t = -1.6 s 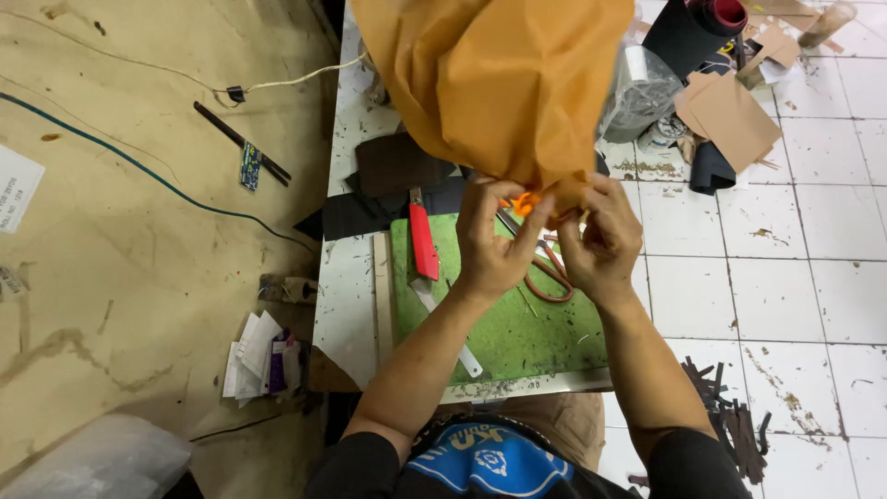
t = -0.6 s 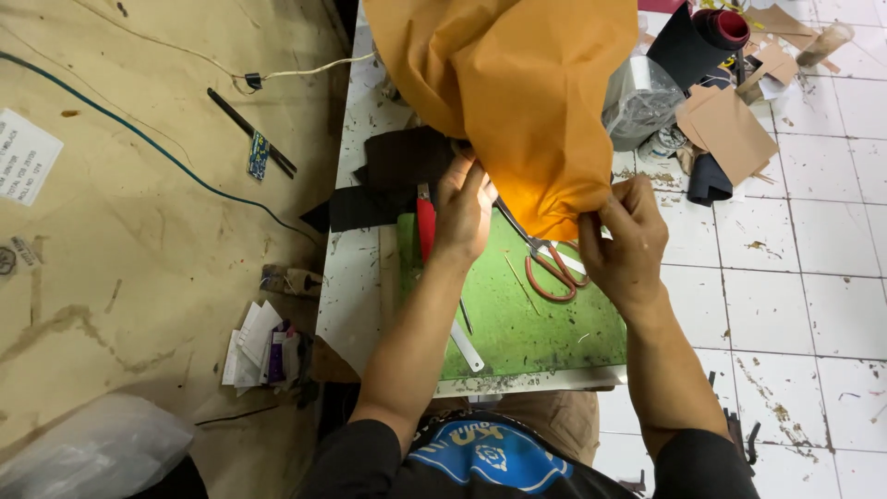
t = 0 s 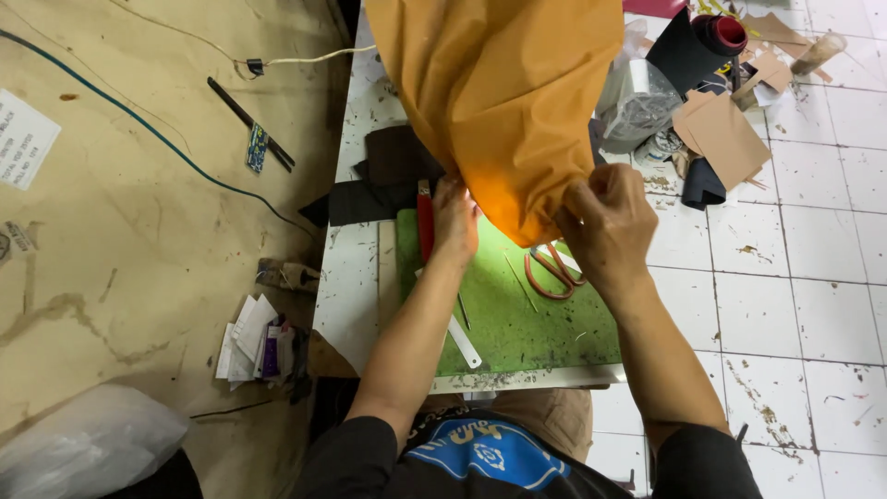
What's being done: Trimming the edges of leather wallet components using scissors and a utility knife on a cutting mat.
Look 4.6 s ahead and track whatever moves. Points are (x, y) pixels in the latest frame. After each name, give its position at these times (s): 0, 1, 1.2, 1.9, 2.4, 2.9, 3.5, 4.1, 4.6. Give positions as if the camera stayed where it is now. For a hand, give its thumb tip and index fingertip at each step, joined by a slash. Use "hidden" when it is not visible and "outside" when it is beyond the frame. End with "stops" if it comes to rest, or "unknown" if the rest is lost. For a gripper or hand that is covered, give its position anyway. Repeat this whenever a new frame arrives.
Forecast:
orange cloth: (504, 100) (501, 115) (497, 125) (493, 98) (498, 94) (506, 89) (503, 83) stops
small white work lamp: hidden hidden hidden hidden hidden hidden (546, 187) (522, 182) (522, 182)
left hand: (471, 180)/(460, 182) (491, 197)/(495, 190) (499, 232)/(513, 223) (433, 145)/(426, 139) (488, 142)/(495, 131) (466, 105)/(466, 106) (526, 144)/(520, 154) (491, 136)/(485, 142) (455, 103)/(442, 70)
right hand: (577, 190)/(579, 206) (577, 220)/(586, 230) (554, 229)/(571, 238) (550, 205)/(567, 216) (544, 200)/(562, 187) (536, 188)/(552, 174) (538, 204)/(551, 200) (524, 211)/(517, 161) (526, 134)/(529, 96)

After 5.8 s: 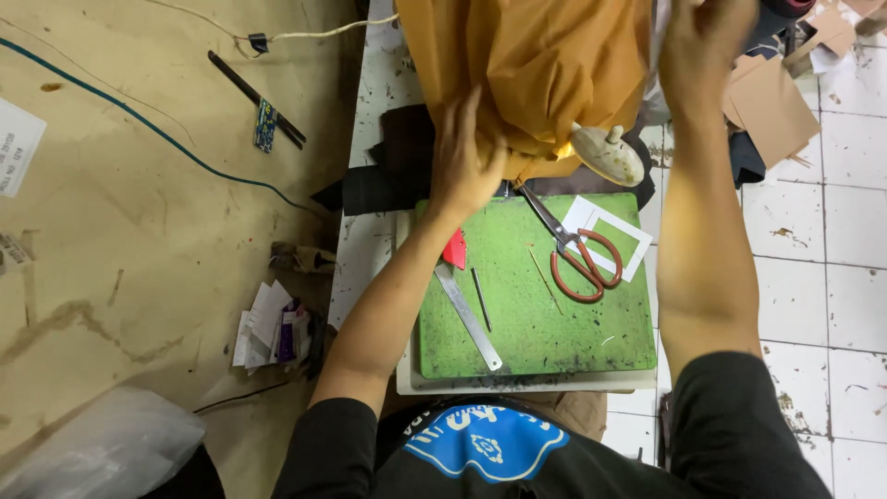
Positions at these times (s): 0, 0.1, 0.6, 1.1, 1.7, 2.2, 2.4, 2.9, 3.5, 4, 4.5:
orange cloth: (534, 72) (528, 73) (520, 86) (527, 106) (523, 129) (524, 118) (524, 118) (556, 81) (554, 80) (549, 103) (536, 129)
small white work lamp: (607, 154) (607, 154) (578, 127) (584, 136) stops
red utility knife: (455, 248) (455, 248) (455, 248) (455, 248) (455, 248) (446, 214) (450, 214) (471, 227) (468, 224) (498, 240) (496, 265)
left hand: (503, 137)/(479, 87) (526, 156)/(488, 98) (523, 159)/(490, 111) (559, 137)/(493, 68) (497, 185)/(465, 122) (457, 281)/(450, 250) (431, 206)/(419, 180) (492, 81)/(487, 40) (487, 87)/(481, 42) (493, 140)/(489, 103) (435, 228)/(434, 211)

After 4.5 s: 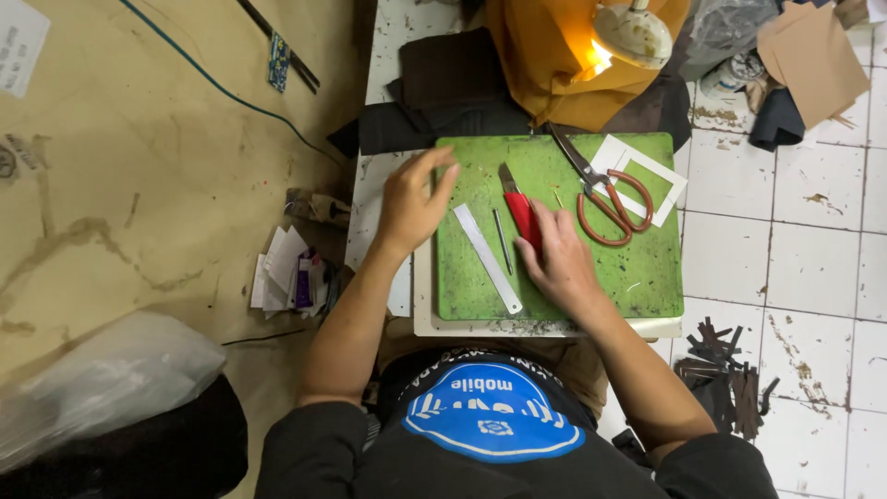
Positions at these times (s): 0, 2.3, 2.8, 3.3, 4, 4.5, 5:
orange cloth: (571, 58) (577, 58) (587, 64) (585, 71) (568, 47) stops
small white work lamp: (633, 35) (628, 35) (621, 16) (632, 25) stops
red utility knife: (520, 213) (545, 240) (545, 240) (545, 240) (563, 215) (587, 240) (587, 240)
strip of joined black leather wallet panels: (388, 129) (388, 129) (388, 129) (388, 129) (388, 129) (389, 130) (408, 134)
steel ruler: (488, 258) (488, 258) (488, 258) (488, 258) (488, 258) (488, 258) (493, 227)
left hand: (458, 169)/(457, 152) (580, 93)/(571, 97) (553, 91)/(588, 82) (558, 119)/(492, 41) (451, 215)/(437, 196) (428, 133)/(398, 106) (420, 137)/(389, 114)
right hand: (520, 241)/(530, 202) outside (650, 9)/(662, 15) (588, 168)/(596, 141) (547, 243)/(555, 217) (523, 249)/(516, 220) (505, 257)/(497, 235)

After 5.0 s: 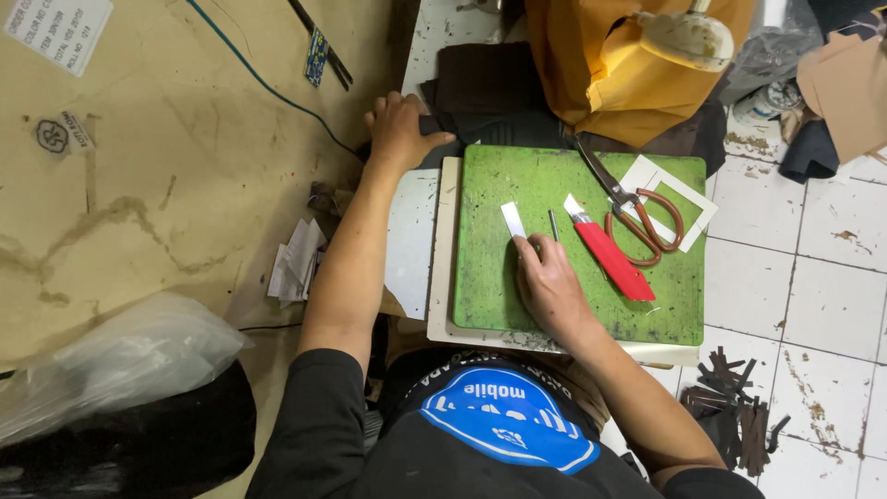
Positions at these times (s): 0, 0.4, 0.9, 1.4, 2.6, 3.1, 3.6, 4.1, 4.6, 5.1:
orange cloth: (624, 69) (624, 69) (624, 69) (624, 69) (589, 67) (589, 71) (588, 86) (598, 89) (571, 73) (598, 104)
strip of joined black leather wallet panels: (437, 136) (442, 140) (432, 143) (460, 159) (499, 311) (495, 309) (497, 286) (482, 282) (489, 290) (468, 285)
steel ruler: (518, 236) (535, 254) stops
left hand: (448, 140)/(420, 114) (452, 124)/(431, 130) (438, 121)/(430, 130) (464, 157)/(431, 134) (497, 279)/(489, 282) (507, 291)/(499, 276) (495, 269)/(487, 264) (473, 262)/(474, 255) (484, 269)/(477, 265) (467, 272)/(459, 265)
right hand: (523, 266)/(517, 243) (481, 154)/(478, 137) (494, 120)/(487, 100) (468, 144)/(464, 136) (629, 61)/(685, 1) (612, 44)/(648, 19) (615, 94)/(702, 33) (558, 255)/(556, 231) (588, 62)/(635, 42) (623, 169)/(659, 146)

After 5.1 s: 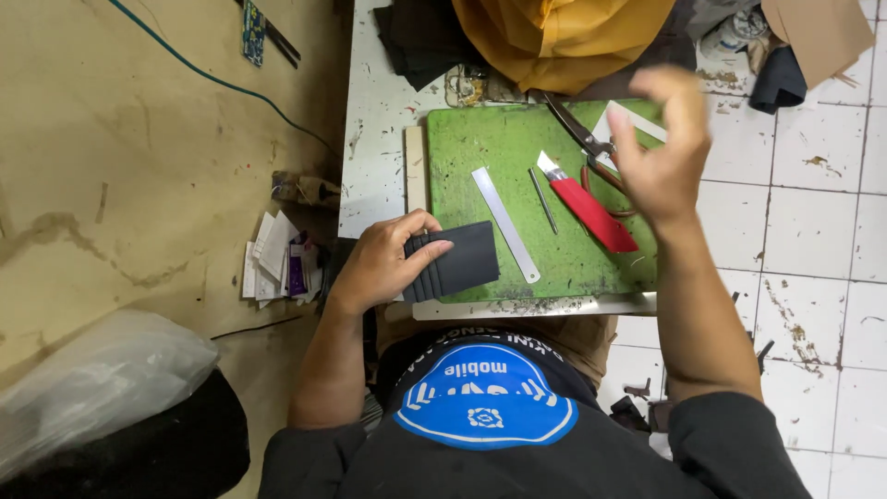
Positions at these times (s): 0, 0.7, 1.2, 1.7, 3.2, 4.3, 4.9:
red-handled scissors: (596, 152) (598, 153) (603, 202) (588, 214) (544, 227) (542, 248) (605, 219)
strip of joined black leather wallet panels: (448, 262) (478, 253) (472, 275) (462, 265) (468, 266) (454, 263) (452, 271)
left hand: (446, 247)/(437, 241) (475, 228)/(474, 228) (471, 250)/(472, 251) (436, 249)/(440, 249) (446, 271)/(447, 260) (461, 237)/(466, 240) (423, 257)/(423, 254)
right hand: (596, 117)/(632, 87) (603, 185)/(614, 147) (607, 241)/(601, 201) (560, 242)/(586, 211) (514, 259)/(524, 228) (538, 254)/(517, 248) (550, 241)/(576, 216)

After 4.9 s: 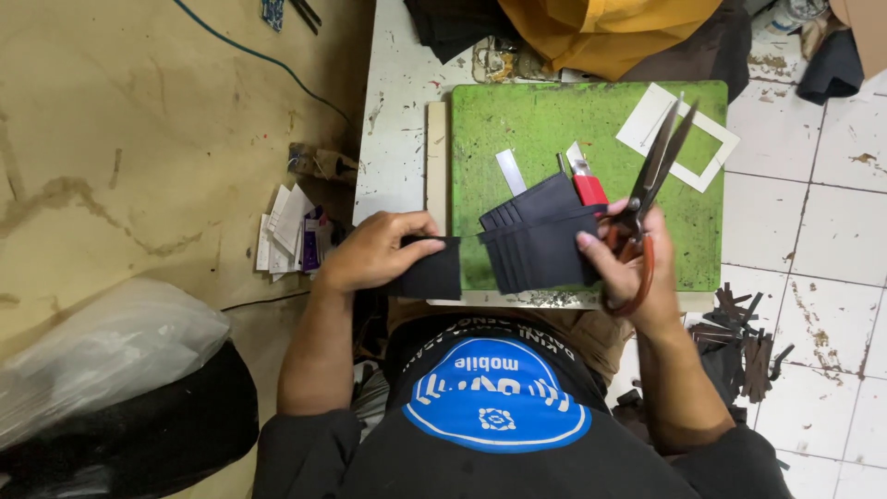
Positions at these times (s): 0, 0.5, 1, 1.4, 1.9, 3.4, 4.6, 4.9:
red-handled scissors: (639, 215) (545, 299) (568, 250) (632, 226) (558, 300) (615, 250) (565, 258) (627, 228)
strip of joined black leather wallet panels: (471, 261) (458, 253) (493, 289) (490, 250) (467, 252) (458, 252) (495, 285) (475, 269)
left hand: (442, 244)/(442, 241) (468, 219)/(474, 221) (520, 258)/(524, 259) (474, 234)/(474, 235) (472, 220)/(479, 226) (474, 218)/(479, 225) (524, 267)/(531, 264) (470, 246)/(468, 250)
right hand: (576, 235)/(606, 209) (577, 286)/(521, 297) (529, 284)/(544, 252) (591, 247)/(625, 228) (580, 294)/(533, 306) (607, 266)/(589, 258) (523, 285)/(537, 253) (575, 250)/(601, 229)

